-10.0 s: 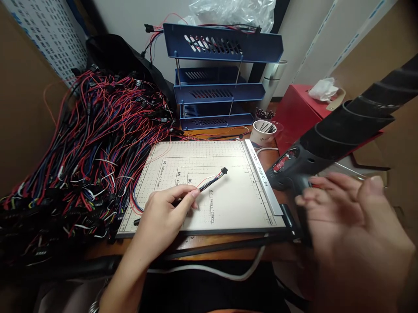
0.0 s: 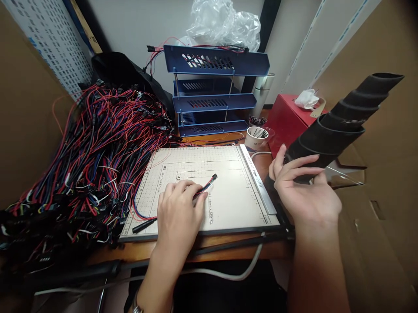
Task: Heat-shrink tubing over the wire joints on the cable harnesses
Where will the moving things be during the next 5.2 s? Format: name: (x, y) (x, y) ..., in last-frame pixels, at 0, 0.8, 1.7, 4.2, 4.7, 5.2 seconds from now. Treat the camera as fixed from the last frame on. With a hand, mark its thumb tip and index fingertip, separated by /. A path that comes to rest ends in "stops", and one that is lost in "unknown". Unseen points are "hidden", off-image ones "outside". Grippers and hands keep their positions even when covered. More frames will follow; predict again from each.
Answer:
black heat gun: (310, 155) (305, 162) stops
multicolored cable harness: (176, 207) (184, 212) (186, 216) (143, 204) (180, 204) (135, 136)
left hand: (201, 192)/(202, 190) (210, 203)/(214, 206) (208, 208)/(217, 209) (147, 220)/(144, 216) (182, 222)/(181, 212) (127, 165)/(127, 147)
right hand: (318, 164)/(281, 154) (220, 196)/(220, 186) (219, 206)/(218, 208) (209, 228)/(206, 218) (182, 178)/(174, 172) (217, 144)/(210, 140)

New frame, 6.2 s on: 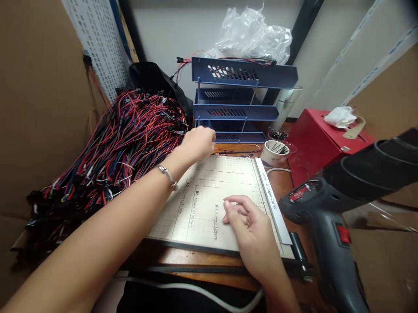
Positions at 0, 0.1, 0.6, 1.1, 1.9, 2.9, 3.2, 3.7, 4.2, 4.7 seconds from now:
multicolored cable harness: (229, 152) (229, 152) (232, 150) (224, 117) (208, 205) (205, 206) (205, 205) (204, 208) (204, 214) (202, 213)
left hand: (214, 144)/(212, 142) (225, 148)/(221, 143) (224, 147)/(221, 142) (212, 124)/(213, 127) (182, 198)/(183, 188) (180, 221)/(201, 197) (208, 214)/(216, 183) (214, 219)/(223, 200) (217, 214)/(222, 221) (220, 218)/(227, 221)
right hand: (227, 202)/(223, 205) (226, 202)/(222, 207) (225, 198)/(222, 207) (227, 200)/(224, 202) (238, 206)/(232, 210) (222, 206)/(214, 208) (211, 212)/(205, 196) (229, 214)/(228, 220) (229, 220)/(224, 223) (228, 218)/(221, 224)

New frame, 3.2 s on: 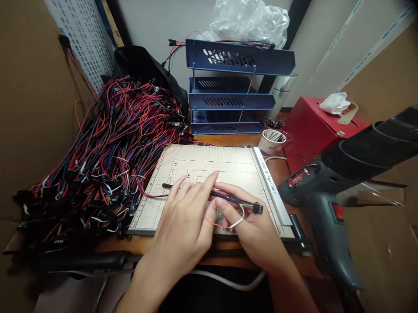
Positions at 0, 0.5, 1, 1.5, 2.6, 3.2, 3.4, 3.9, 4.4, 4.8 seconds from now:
multicolored cable harness: (210, 193) (209, 197) (209, 203) (207, 202) (208, 200) (208, 201) (210, 200) (210, 195) stops
left hand: (212, 202)/(219, 172) (218, 207)/(226, 188) (222, 202)/(227, 208) (225, 205)/(233, 208) stops
right hand: (216, 200)/(208, 186) (233, 201)/(232, 206) (234, 207)/(228, 210) (232, 205)/(226, 211) (236, 200)/(234, 207) (236, 203)/(235, 209) (237, 202)/(236, 208) (237, 202)/(234, 207) (236, 202)/(236, 208) (238, 200)/(238, 208)

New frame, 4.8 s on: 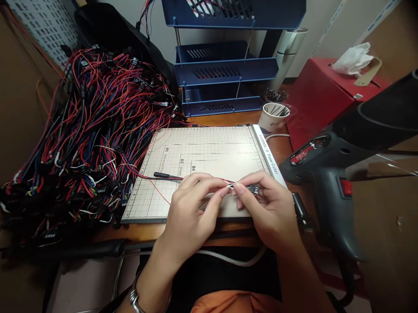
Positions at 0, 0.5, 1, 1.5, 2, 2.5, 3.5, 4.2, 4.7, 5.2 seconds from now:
multicolored cable harness: (204, 180) (204, 181) (202, 182) (203, 182) (201, 187) (201, 188) stops
right hand: (235, 183)/(234, 191) (235, 185)/(234, 194) (232, 187)/(232, 195) (233, 186)/(230, 191) (226, 190)/(226, 194) (228, 189)/(227, 194) stops

